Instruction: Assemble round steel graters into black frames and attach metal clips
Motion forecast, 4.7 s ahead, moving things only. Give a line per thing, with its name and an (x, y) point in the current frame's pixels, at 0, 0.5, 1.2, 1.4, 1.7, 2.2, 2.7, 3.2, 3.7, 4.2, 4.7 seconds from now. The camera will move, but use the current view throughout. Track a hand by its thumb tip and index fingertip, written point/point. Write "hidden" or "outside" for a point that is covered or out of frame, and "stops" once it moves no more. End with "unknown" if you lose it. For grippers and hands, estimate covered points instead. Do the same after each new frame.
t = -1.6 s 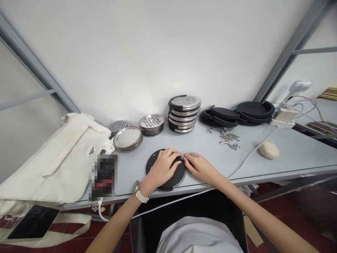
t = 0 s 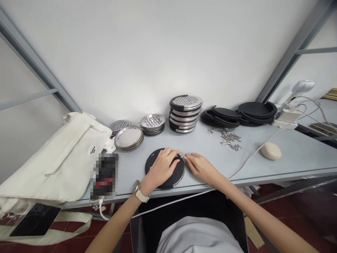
left hand: (179, 160)/(183, 154) (180, 162)/(184, 158) (180, 163)/(188, 157) (180, 163)/(188, 157) (180, 163)/(188, 157) (180, 162)/(188, 157) (180, 162)/(187, 159) (180, 163)/(186, 159) (180, 162)/(186, 159) (181, 162)/(182, 162) (180, 162)/(184, 160)

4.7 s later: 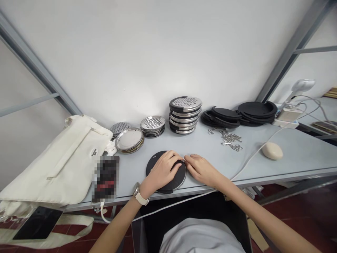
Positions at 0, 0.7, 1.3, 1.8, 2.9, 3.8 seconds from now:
left hand: (181, 164)/(185, 161) (181, 163)/(183, 162) (181, 164)/(183, 163) (181, 163)/(184, 159) (182, 163)/(188, 158) (180, 164)/(188, 155)

